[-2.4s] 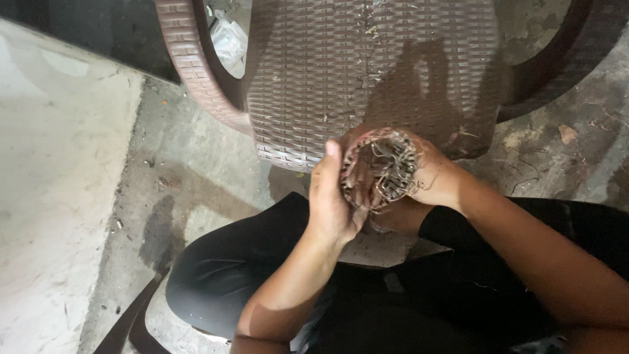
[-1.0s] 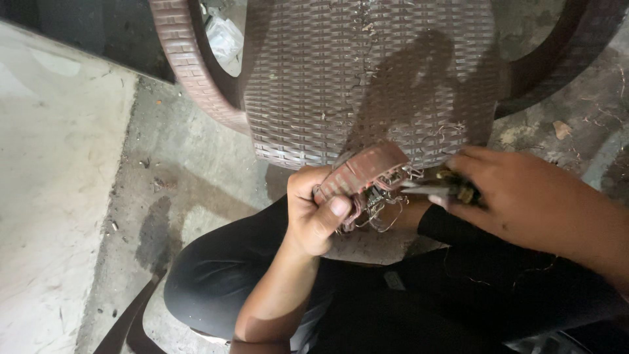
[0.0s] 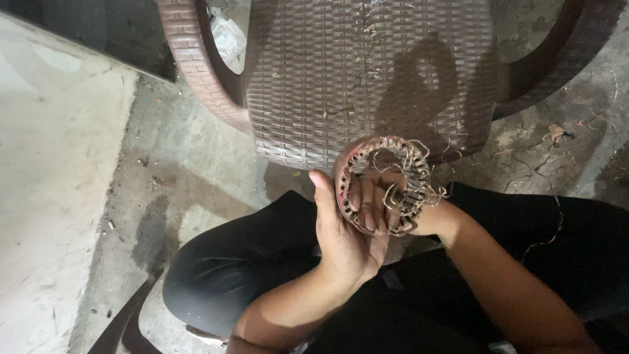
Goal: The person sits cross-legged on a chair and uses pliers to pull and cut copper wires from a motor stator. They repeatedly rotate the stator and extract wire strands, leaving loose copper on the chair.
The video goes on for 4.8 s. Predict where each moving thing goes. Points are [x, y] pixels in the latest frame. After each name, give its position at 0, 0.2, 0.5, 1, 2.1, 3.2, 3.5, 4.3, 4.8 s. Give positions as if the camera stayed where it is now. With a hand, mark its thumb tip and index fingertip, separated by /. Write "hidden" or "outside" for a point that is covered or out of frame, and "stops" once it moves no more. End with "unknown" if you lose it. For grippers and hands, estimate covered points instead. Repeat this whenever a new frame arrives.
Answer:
reddish motor stator with copper wires: [382, 185] [386, 186] [390, 190] [389, 190] [393, 188] [394, 194] [396, 196] [402, 197] [399, 206]
yellow and black needle-nose pliers: [409, 179] [403, 177] [394, 176] [403, 178] hidden [404, 182] hidden hidden hidden
left hand: [308, 177]/[354, 206] [312, 180]/[355, 209] [318, 179]/[368, 193] [309, 181]/[356, 206] [340, 157]/[381, 170] [333, 166]/[375, 186] [339, 165]/[383, 172] [351, 168]/[394, 178] [354, 166]/[387, 190]
right hand: [375, 210]/[373, 198] [379, 193]/[369, 183] [388, 176]/[368, 173] [399, 189]/[364, 183] [391, 169]/[391, 161] [390, 165]/[372, 168] [381, 178]/[381, 169] [395, 179]/[379, 170] [385, 182]/[390, 180]

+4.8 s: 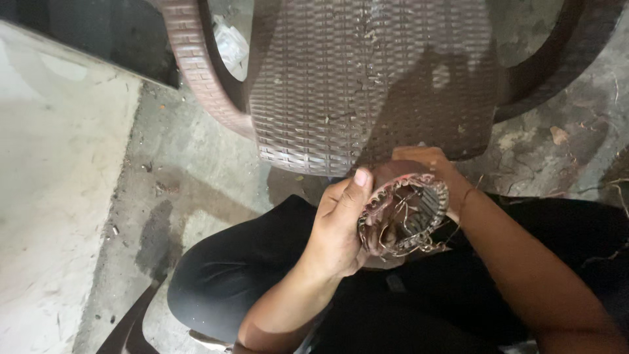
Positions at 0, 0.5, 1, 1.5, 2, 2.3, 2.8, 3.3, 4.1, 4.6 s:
reddish motor stator with copper wires: [402, 208] [389, 190] [391, 188] [358, 153] [382, 152] [407, 131] [373, 144] [335, 135] [354, 148] [357, 146]
yellow and black needle-nose pliers: hidden hidden hidden [419, 194] [435, 177] [469, 132] [425, 140] [433, 187] [421, 197] [429, 208]
left hand: [356, 169]/[390, 193] [354, 158]/[385, 175] [354, 162]/[387, 180] [295, 133]/[331, 146] [333, 131]/[376, 129] [347, 127]/[363, 148] [340, 113]/[357, 130] [285, 118]/[304, 148] [294, 141]/[331, 128] [286, 135]/[342, 117]
right hand: [387, 185]/[393, 183] [405, 187]/[409, 171] [405, 191]/[399, 176] [375, 199]/[395, 170] [386, 175]/[412, 144] [429, 141]/[446, 123] [392, 153]/[390, 149] [443, 220]/[400, 191] [421, 225]/[409, 186] [423, 230]/[420, 204]

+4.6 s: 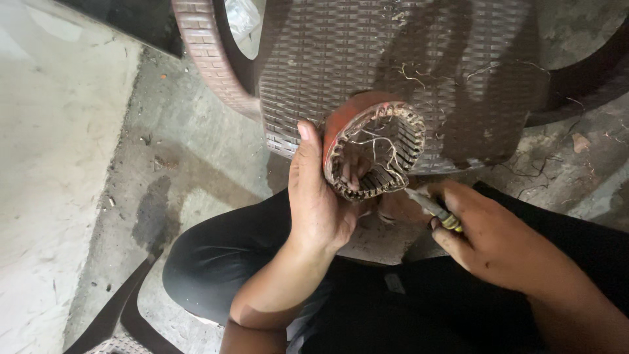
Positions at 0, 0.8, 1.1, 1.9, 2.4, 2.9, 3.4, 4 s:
reddish motor stator with copper wires: [374, 146] [388, 155] [395, 158] [394, 160] [397, 160] [372, 145] [371, 148] [379, 151]
yellow and black needle-nose pliers: [438, 211] [441, 209] [430, 203] [420, 215] [418, 219] [417, 213] [433, 233] [451, 216]
left hand: [298, 127]/[360, 111] [323, 173]/[354, 178] [338, 179]/[357, 184] [353, 154]/[344, 178] [358, 155]/[345, 180] [308, 132]/[356, 124] [285, 134]/[329, 154] [294, 138]/[340, 148]
right hand: [430, 234]/[429, 206] [436, 232]/[435, 190] [429, 222]/[440, 171] [418, 242]/[396, 201] [414, 247]/[387, 211] [415, 237]/[402, 192] [427, 261]/[404, 225] [441, 245]/[447, 218]

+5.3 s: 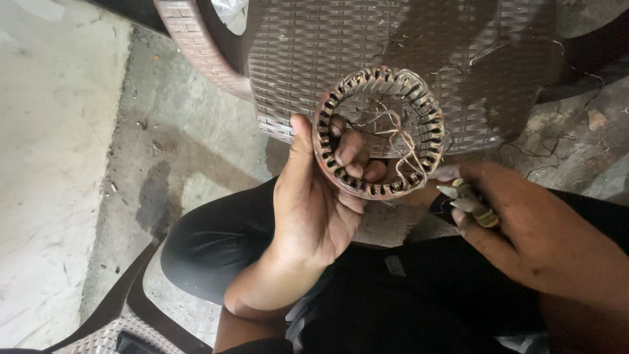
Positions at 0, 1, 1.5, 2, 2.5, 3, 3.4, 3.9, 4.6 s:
reddish motor stator with copper wires: [379, 135] [383, 154] [379, 144] [388, 141] [395, 142] [365, 130] [358, 146] [398, 172] [409, 159]
yellow and black needle-nose pliers: [472, 205] [441, 216] [426, 211] [416, 212] [415, 208] [408, 208] [423, 219] [424, 213] [422, 199]
left hand: [288, 125]/[335, 131] [314, 149]/[369, 120] [299, 134]/[342, 110] [313, 132]/[354, 138] [328, 149]/[364, 142] [292, 127]/[330, 102] [272, 147]/[315, 108] [333, 161]/[349, 177] [363, 164]/[365, 185]
right hand: [453, 229]/[453, 182] [423, 241]/[431, 210] [413, 229]/[416, 199] [397, 240]/[399, 216] [398, 239]/[400, 232] [408, 240]/[387, 183] [419, 247]/[415, 207] [428, 244]/[423, 191] [431, 221]/[441, 169]

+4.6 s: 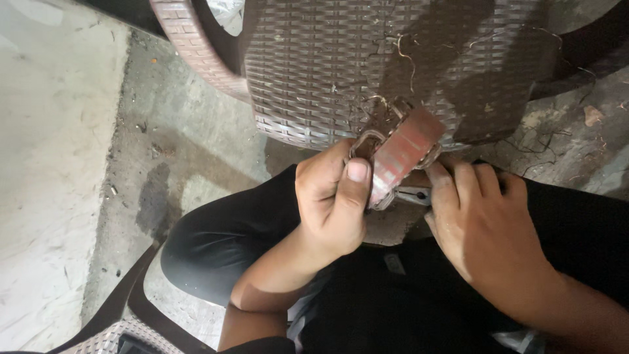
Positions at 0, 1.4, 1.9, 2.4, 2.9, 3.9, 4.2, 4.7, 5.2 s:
reddish motor stator with copper wires: [404, 155] [388, 142] [350, 143] [364, 117] [332, 110] [370, 143] [397, 117] [367, 123] [376, 125]
yellow and black needle-nose pliers: [420, 196] [409, 176] [399, 194] [398, 179] [398, 208] [401, 211] [422, 195] [403, 181] [402, 179]
left hand: [359, 160]/[362, 182] [340, 161]/[361, 136] [295, 176]/[349, 161] [318, 115]/[334, 114] [256, 111]/[304, 103] [300, 166]/[338, 123] [332, 138]/[354, 107] [317, 98]/[346, 94] [325, 107]/[347, 124]
right hand: [429, 218]/[438, 165] [397, 181]/[422, 162] [387, 186]/[379, 201] [396, 207]/[379, 168] [413, 234]/[376, 214] [408, 233]/[397, 238] [411, 226]/[409, 222] [381, 209]/[390, 211] [386, 200]/[385, 194]

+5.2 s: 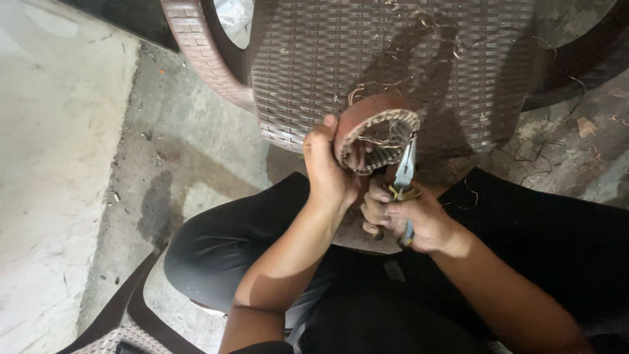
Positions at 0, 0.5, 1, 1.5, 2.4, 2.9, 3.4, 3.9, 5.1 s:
reddish motor stator with copper wires: [376, 134] [376, 138] [374, 139] [363, 133] [398, 193] [401, 193] [400, 194] [401, 198] [406, 195]
yellow and black needle-nose pliers: [402, 187] [411, 177] [408, 169] [395, 191] [412, 193] [416, 195] [418, 193] [421, 193] [423, 200]
left hand: [327, 116]/[348, 132] [325, 115]/[345, 141] [321, 118]/[344, 142] [306, 97]/[337, 133] [415, 156]/[418, 174] [419, 156]/[409, 180] [418, 157]/[404, 180] [420, 164]/[420, 176] [420, 161]/[423, 176]
right hand: [386, 207]/[385, 201] [382, 194]/[384, 195] [388, 179]/[394, 168] [396, 214]/[375, 194] [392, 205]/[371, 180] [403, 201]/[391, 178] [413, 195]/[402, 173] [416, 188]/[405, 166] [412, 185]/[405, 161]

